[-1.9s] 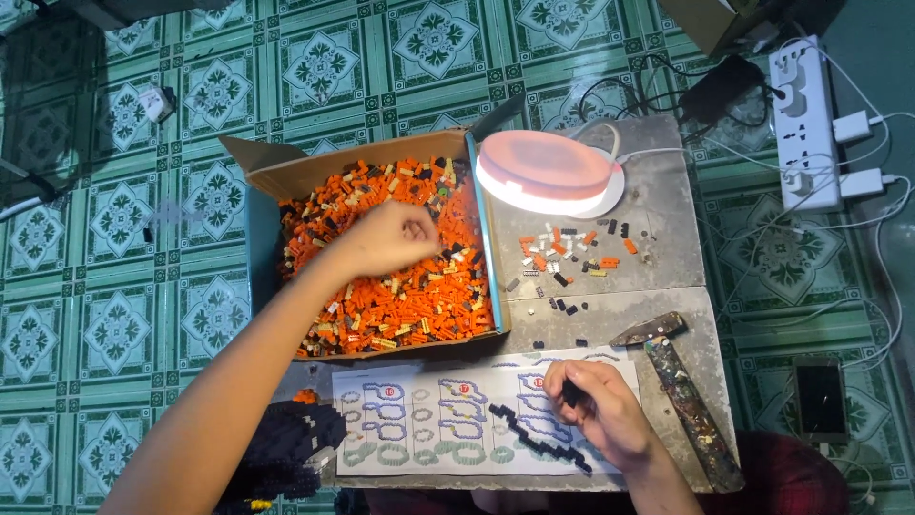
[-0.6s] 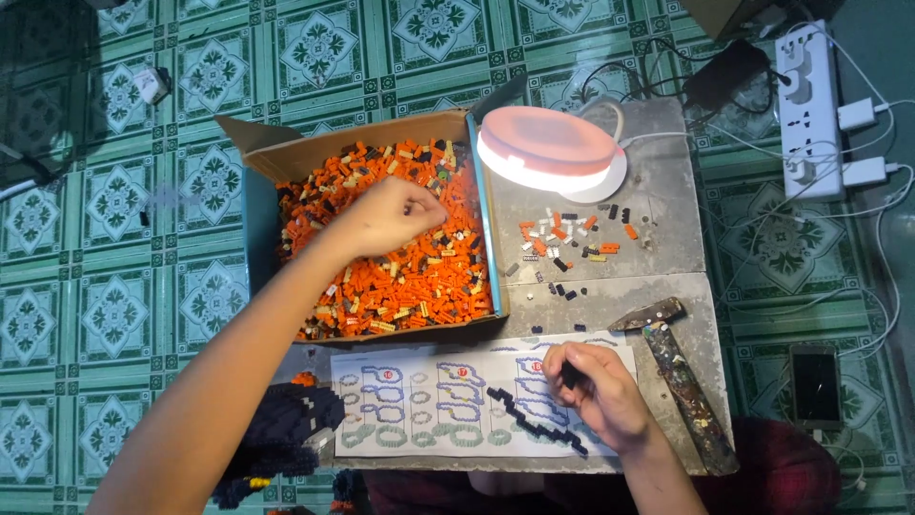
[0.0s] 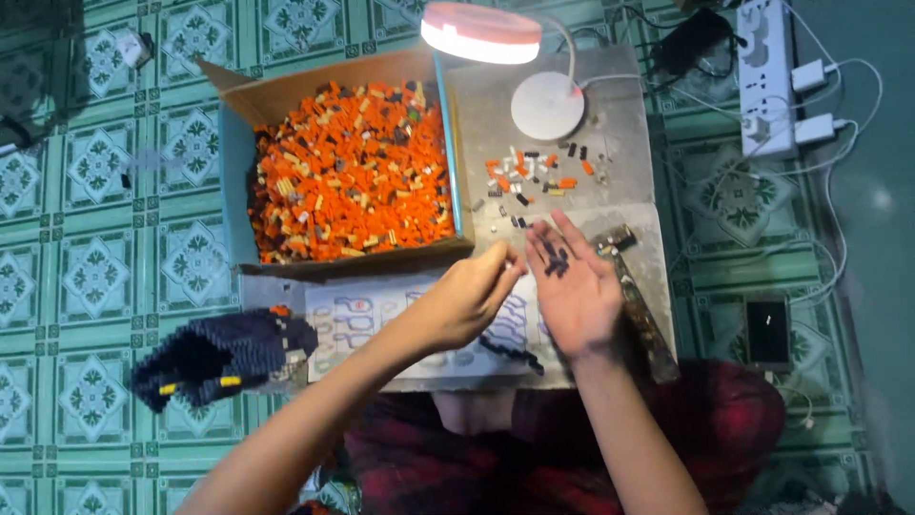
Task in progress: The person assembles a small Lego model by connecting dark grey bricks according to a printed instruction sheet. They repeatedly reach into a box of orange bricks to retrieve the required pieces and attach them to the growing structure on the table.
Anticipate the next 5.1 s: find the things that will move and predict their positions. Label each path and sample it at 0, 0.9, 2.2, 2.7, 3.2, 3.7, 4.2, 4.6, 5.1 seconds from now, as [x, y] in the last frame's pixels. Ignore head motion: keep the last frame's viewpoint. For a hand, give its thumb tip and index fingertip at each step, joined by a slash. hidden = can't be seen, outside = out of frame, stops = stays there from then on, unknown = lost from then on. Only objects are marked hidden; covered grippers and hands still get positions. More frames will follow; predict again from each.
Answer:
zigzag chain of dark bricks: [510, 353] [510, 353] [485, 347] [477, 357] [463, 336] [461, 335] [461, 339] [473, 334] [481, 334]
handful of small dark bricks: [555, 259] [509, 220] stops
left hand: [514, 268]/[516, 270] [443, 306]/[451, 296] [468, 341]/[442, 303] [455, 344]/[435, 302] [456, 347]/[450, 309] [450, 346]/[448, 319] [448, 347]/[454, 323] [462, 346]/[462, 324] [463, 344]/[465, 324]
right hand: [592, 251]/[554, 211] [532, 237]/[517, 186] [540, 339]/[541, 323] [542, 343]/[543, 329] [543, 342]/[546, 331] [540, 340]/[544, 326] [539, 346]/[532, 324] [505, 339]/[496, 326] [483, 329]/[474, 318]

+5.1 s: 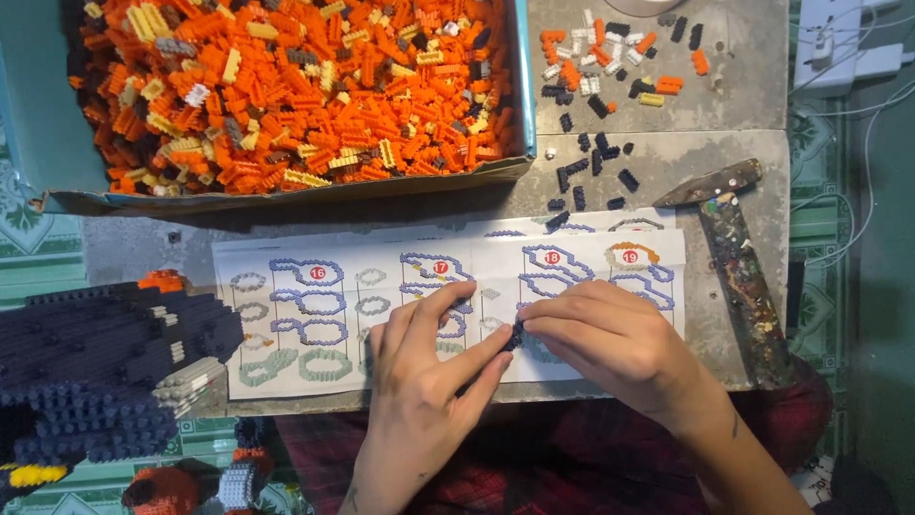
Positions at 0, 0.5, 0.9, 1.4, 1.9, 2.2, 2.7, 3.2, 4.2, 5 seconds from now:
zigzag chain of dark bricks: [512, 338] [512, 340] [511, 341] [513, 346] [516, 350] [516, 345] [509, 391] [502, 376] [527, 371] [520, 378]
left hand: [506, 363]/[509, 332] [507, 364]/[510, 331] [500, 365]/[510, 330] [496, 369]/[510, 332] [511, 373]/[515, 340] [509, 367]/[506, 338] [508, 350]/[493, 341] [472, 343]/[468, 326] [494, 339]/[477, 305] [501, 340]/[493, 299]
right hand: [542, 343]/[533, 327] [541, 348]/[529, 327] [557, 355]/[544, 341] [552, 357]/[546, 347] [543, 362]/[535, 349] [590, 379]/[585, 340] [538, 458]/[550, 402] [544, 427]/[539, 403] [576, 249]/[563, 227] [588, 321]/[569, 296]

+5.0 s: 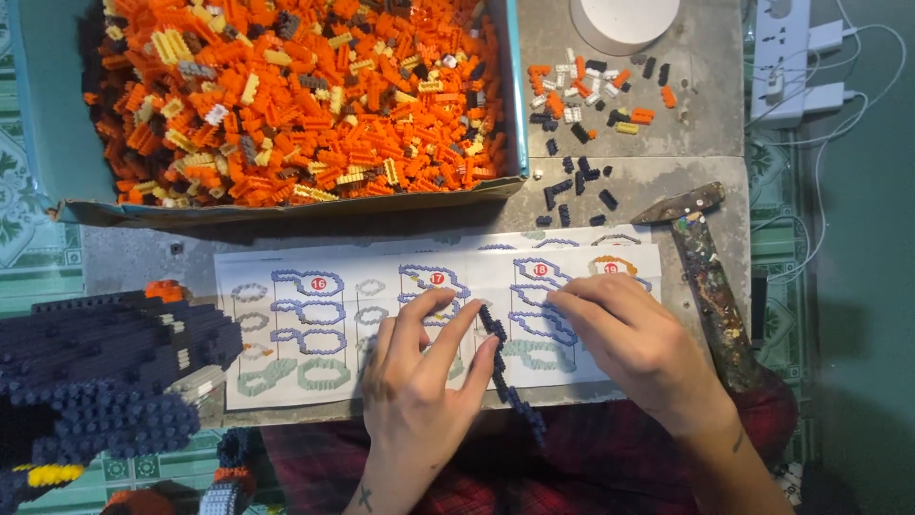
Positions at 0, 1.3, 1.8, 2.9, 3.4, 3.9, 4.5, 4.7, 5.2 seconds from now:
zigzag chain of dark bricks: [505, 381] [502, 381] [503, 381] [496, 350] [496, 342] stops
short dark brick: [598, 220] [598, 220] [598, 223] hidden [499, 301] stops
right hand: [568, 325]/[551, 301] [614, 262]/[592, 244] [614, 236]/[607, 214] [571, 327]/[565, 307] [520, 316]/[506, 297] [519, 314]/[505, 300] [518, 306]/[497, 290] [521, 298]/[503, 291] [514, 301]/[499, 295]

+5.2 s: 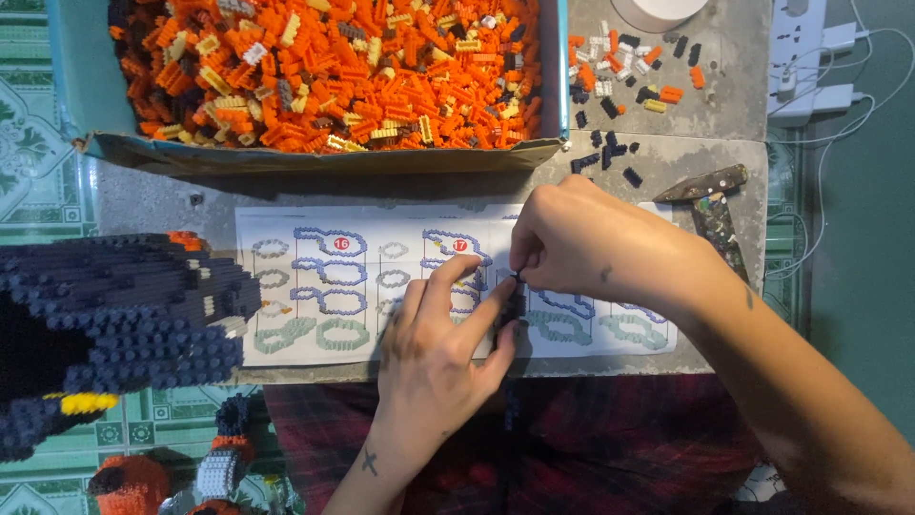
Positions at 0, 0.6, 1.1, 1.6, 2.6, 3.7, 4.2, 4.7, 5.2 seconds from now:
zigzag chain of dark bricks: [512, 315] [509, 315] [508, 315] [508, 314] [504, 342] [523, 334] [531, 334] [526, 334] [555, 358]
left hand: [506, 329]/[510, 280] [504, 328]/[506, 282] [502, 328]/[506, 281] [506, 327]/[507, 288] [502, 331]/[479, 290] [451, 358]/[459, 349] unknown
right hand: [537, 273]/[521, 268] [536, 270]/[517, 264] [532, 275]/[514, 263] [515, 280]/[509, 251] [541, 413]/[554, 392] [579, 373]/[592, 352] [586, 375]/[601, 354] [588, 380]/[602, 358] [590, 387]/[605, 365]

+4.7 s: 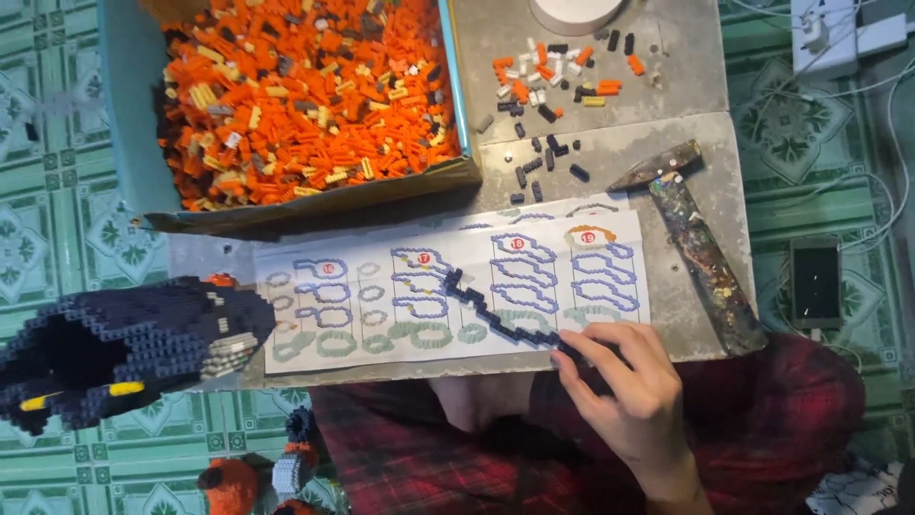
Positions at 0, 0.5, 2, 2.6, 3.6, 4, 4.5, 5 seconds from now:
zigzag chain of dark bricks: [496, 320] [514, 338] [512, 333] [486, 323] [473, 322] [468, 319] [472, 318] [479, 309]
left hand: [678, 496]/[704, 486] [497, 316]/[494, 306] [462, 281]/[461, 277] [456, 280]/[452, 276] [446, 279]/[448, 272] [444, 276]/[447, 268] [445, 275]/[445, 267] [436, 274]/[435, 250]
right hand: [562, 360]/[567, 336] [563, 366]/[568, 342] [573, 365]/[567, 335] [329, 57]/[321, 45] [338, 46]/[323, 36] [346, 52]/[340, 55] [333, 39]/[343, 39] [395, 128]/[392, 64]

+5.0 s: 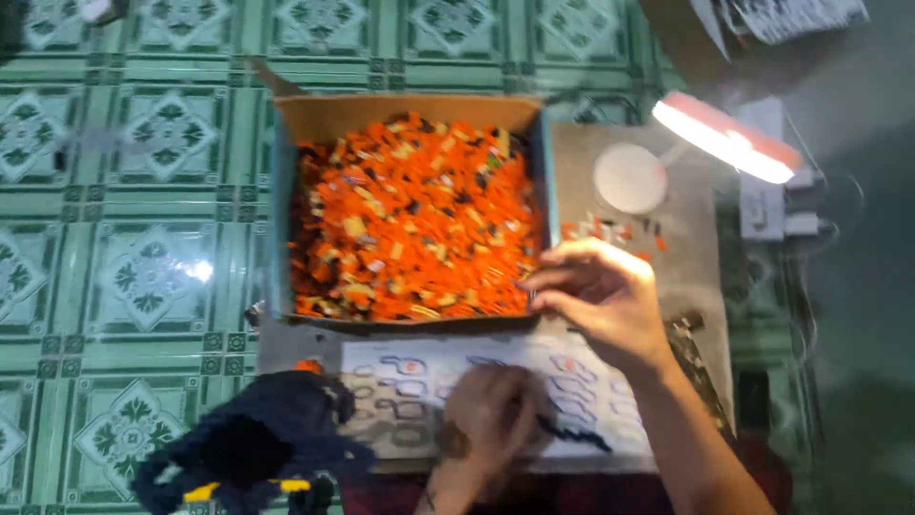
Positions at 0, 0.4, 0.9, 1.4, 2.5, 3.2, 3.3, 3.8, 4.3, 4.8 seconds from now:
tiny dark brick: [530, 293] [575, 354] [622, 417] [621, 421] hidden hidden hidden [563, 397] [559, 398] hidden
left hand: [530, 399]/[528, 378] [508, 392]/[515, 379] [532, 394]/[539, 388] [527, 401]/[534, 380] [547, 415]/[542, 385] [553, 420]/[553, 389] stops
right hand: [540, 305]/[547, 265] [630, 429]/[631, 414] [625, 424]/[624, 417] [624, 435]/[627, 419] [616, 442]/[614, 425] [600, 428]/[593, 407] [588, 424]/[586, 407] [571, 417]/[572, 407] [576, 424]/[564, 400] [585, 416]/[570, 395]

